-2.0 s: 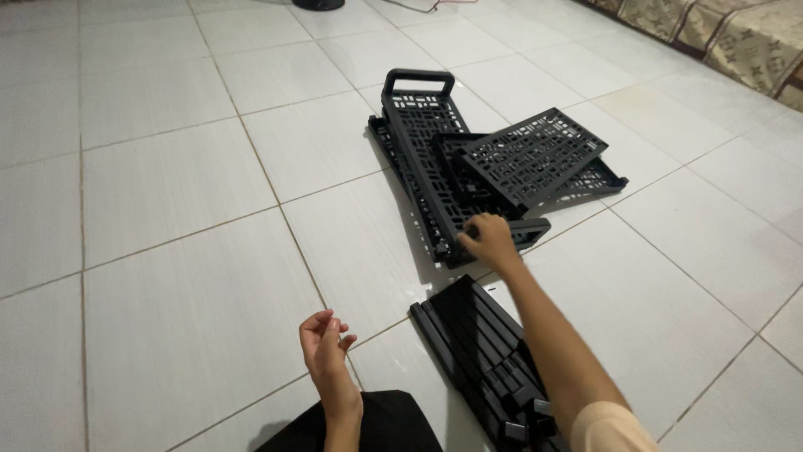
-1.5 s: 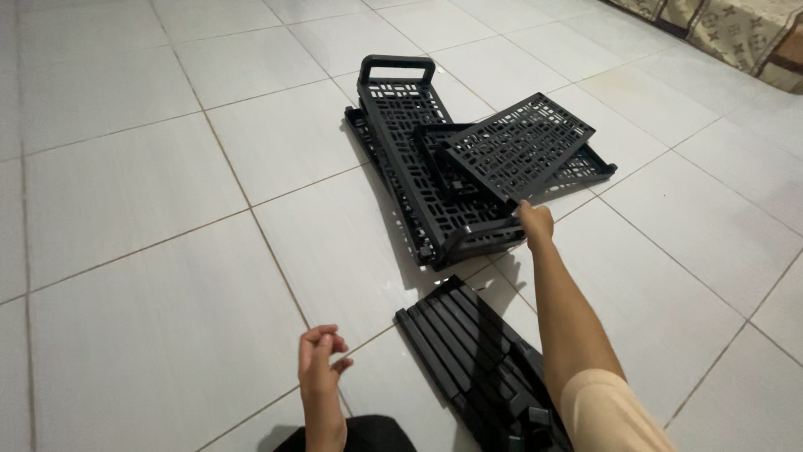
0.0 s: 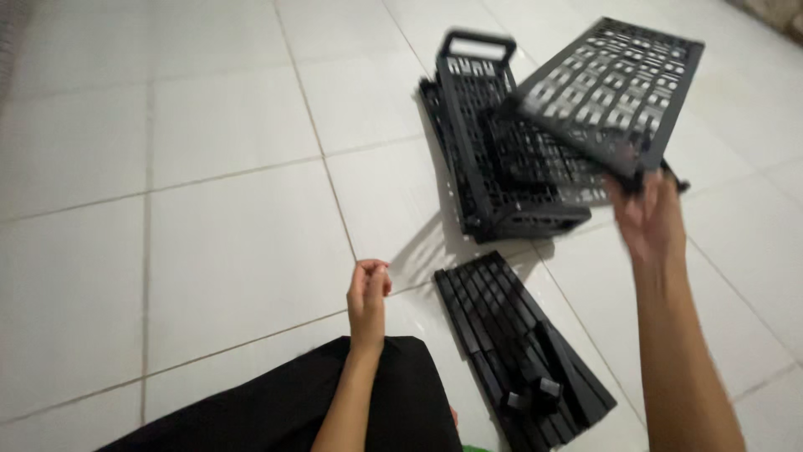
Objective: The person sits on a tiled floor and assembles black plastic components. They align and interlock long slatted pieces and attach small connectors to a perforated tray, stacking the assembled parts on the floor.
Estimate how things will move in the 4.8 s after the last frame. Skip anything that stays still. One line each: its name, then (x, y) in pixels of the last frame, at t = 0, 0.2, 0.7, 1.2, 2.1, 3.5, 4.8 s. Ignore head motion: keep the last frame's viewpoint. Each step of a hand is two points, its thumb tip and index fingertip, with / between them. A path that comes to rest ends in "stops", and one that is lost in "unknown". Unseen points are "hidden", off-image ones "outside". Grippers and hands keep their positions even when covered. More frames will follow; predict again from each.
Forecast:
black perforated tray: (605, 98) (478, 166) (265, 427) (249, 440) (249, 440) outside outside
left hand: (380, 266)/(388, 268) (345, 335)/(340, 289) outside outside outside outside outside
right hand: (663, 172)/(645, 157) (566, 324)/(547, 290) outside outside outside outside outside

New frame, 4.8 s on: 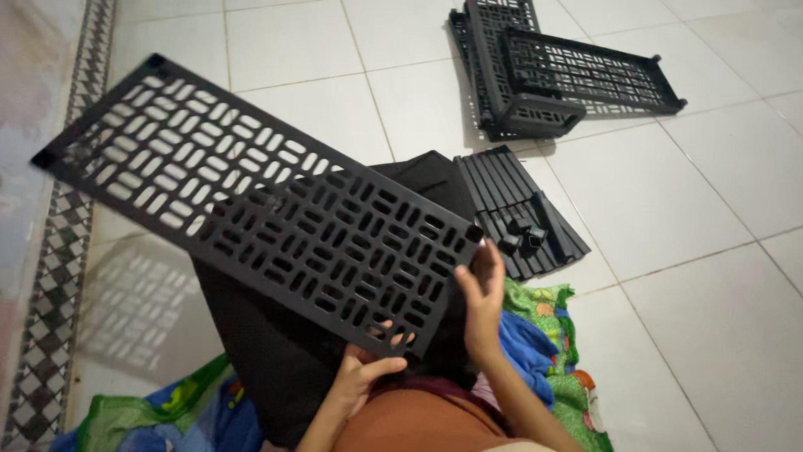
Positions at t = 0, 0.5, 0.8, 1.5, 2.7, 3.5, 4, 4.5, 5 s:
black perforated tray: (270, 207) (277, 213) (290, 208) (288, 215) (134, 243) (143, 239) (176, 236) (218, 279) (228, 278)
small black connector: (508, 245) (508, 245) (508, 245) (503, 250) (385, 296) (391, 308) (401, 310) hidden hidden
left hand: (400, 364)/(387, 324) (407, 342)/(400, 347) (445, 334)/(463, 276) (439, 335)/(471, 281) (287, 406)/(167, 317) (208, 371)/(178, 267) (256, 357)/(245, 268) (375, 360)/(373, 323) (331, 328)/(305, 304)
right hand: (459, 271)/(487, 241) (451, 262)/(478, 223) (510, 228)/(512, 214) (502, 253)/(498, 248) (329, 354)/(316, 312) (315, 367)/(311, 328) (338, 368)/(340, 328) (390, 300)/(383, 301) (327, 287)/(341, 269)

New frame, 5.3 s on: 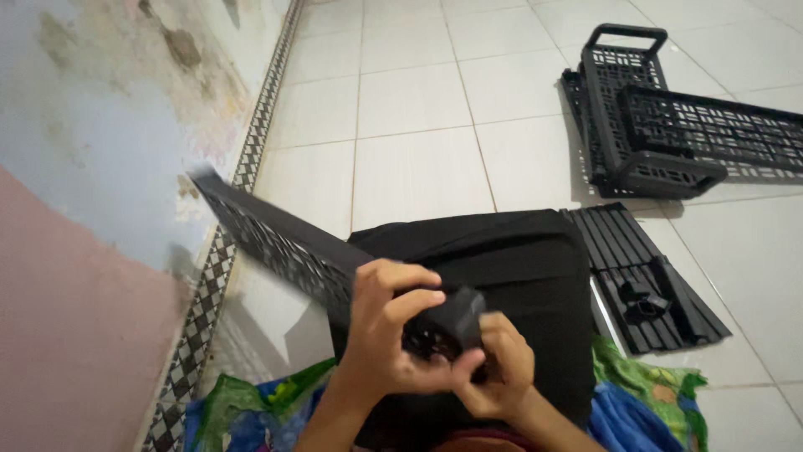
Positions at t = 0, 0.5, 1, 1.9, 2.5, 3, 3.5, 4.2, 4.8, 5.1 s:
black perforated tray: (320, 264) (355, 204) (377, 212) (369, 221) (369, 246) (372, 229) (371, 229) (368, 221) (372, 206) (375, 202)
small black connector: (652, 305) (630, 306) (613, 307) (503, 419) (517, 408) (518, 406) (492, 329) (490, 331) (481, 339) (480, 340)
left hand: (482, 347)/(439, 293) (459, 351)/(447, 335) (441, 302)/(431, 330) (456, 304)/(451, 317) (452, 291)/(453, 301) (449, 299)/(446, 311) (451, 305)/(446, 320) (451, 324)/(465, 285) (448, 321)/(460, 288) (457, 320)/(465, 290)
right hand: (456, 351)/(469, 337) (622, 274)/(614, 273) (619, 311)/(610, 299) (502, 327)/(507, 314) (481, 357)/(484, 358) (514, 396)/(506, 387) (501, 309)/(505, 313) (476, 267)/(472, 288) (460, 274)/(439, 274) (464, 271)/(440, 273)

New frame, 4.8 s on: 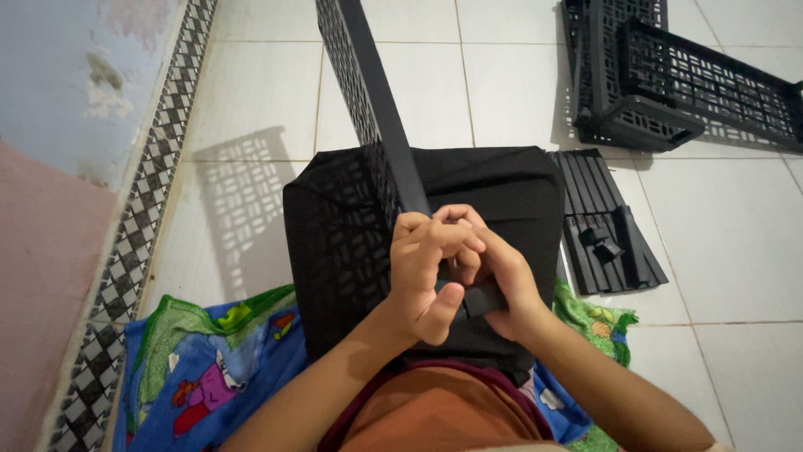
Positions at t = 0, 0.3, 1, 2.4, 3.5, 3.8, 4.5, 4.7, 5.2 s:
black perforated tray: (376, 132) (381, 126) (382, 96) (450, 195) (418, 212) (395, 177) (506, 141) (515, 133) (546, 161)
small black connector: hidden hidden hidden (619, 123) (508, 17) outside outside outside hidden
small black connector: (483, 299) (482, 300) (495, 268) (745, 143) (610, 96) (592, 74) (582, 49) (578, 55) (589, 54)
small black connector: (590, 237) (590, 237) (590, 237) (590, 237) (590, 237) (592, 241) (596, 245) (627, 222) (608, 261)
left hand: (464, 286)/(478, 246) (472, 284)/(483, 249) (498, 280)/(505, 249) (389, 257)/(414, 217) (257, 266)/(267, 264) (236, 248)/(235, 244) (452, 279)/(439, 237) (468, 288)/(461, 247) (539, 349)/(533, 309)
right hand: (470, 225)/(445, 223) (477, 223)/(446, 222) (445, 337)/(484, 282) (683, 207)/(713, 200) (450, 272)/(456, 248) (603, 191)/(603, 186) (593, 245)/(595, 242) (641, 223)/(641, 221) (628, 276)/(622, 254)

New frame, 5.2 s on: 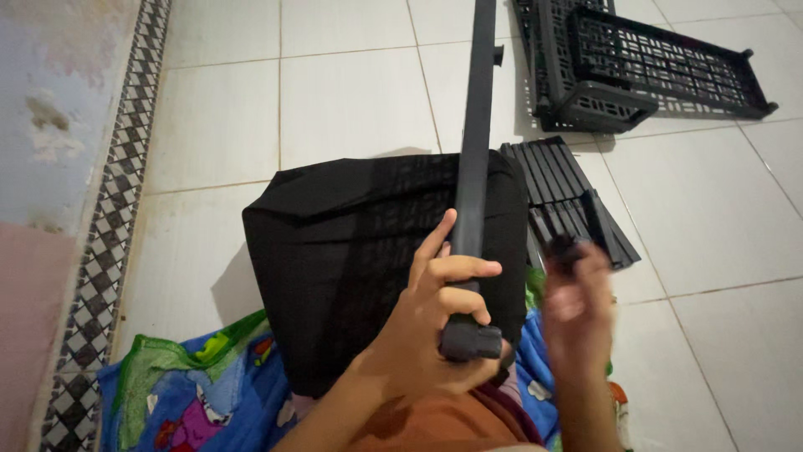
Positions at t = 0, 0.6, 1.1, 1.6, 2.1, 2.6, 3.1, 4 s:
black perforated tray: (474, 163) (478, 172) (483, 167) (497, 167) (503, 167) (499, 158) (508, 164) (506, 146)
small black connector: (498, 55) (504, 49) (511, 56) (518, 48) (524, 40) (531, 33) (524, 54) (534, 45)
small black connector: (563, 251) (531, 329) (525, 342) (542, 343) (528, 349) (520, 343) (557, 356) hidden
left hand: (494, 352)/(479, 313) (513, 369)/(490, 297) (433, 341)/(505, 284) (447, 306)/(518, 271) (471, 297)/(514, 271) (507, 332)/(516, 260) (563, 432)/(597, 402) (586, 426)/(595, 381)
right hand: (586, 263)/(579, 242) (531, 348)/(552, 308) (517, 363)/(546, 328) (524, 350)/(548, 308) (509, 358)/(543, 327) (553, 306)/(524, 280) (563, 270)/(524, 275) (589, 205)/(590, 201)

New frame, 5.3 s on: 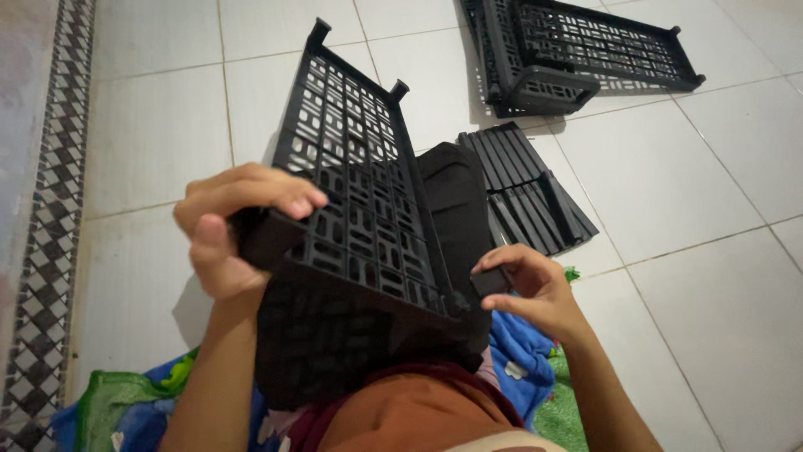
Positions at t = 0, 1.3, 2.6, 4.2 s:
black perforated tray: (351, 188) (411, 153) (342, 140) (135, 161)
small black connector: (319, 30) hidden outside (94, 59)
small black connector: (399, 90) hidden (443, 39) (189, 49)
small black connector: (274, 236) (464, 170) (266, 183) (38, 250)
small black connector: (491, 282) (455, 290) (390, 271) (192, 218)
left hand: (201, 221)/(299, 210) (448, 265)/(403, 198) (357, 261)/(344, 221) (158, 233)/(159, 231)
right hand: (486, 307)/(487, 268) (478, 214)/(448, 270) (405, 237)/(387, 258) unknown

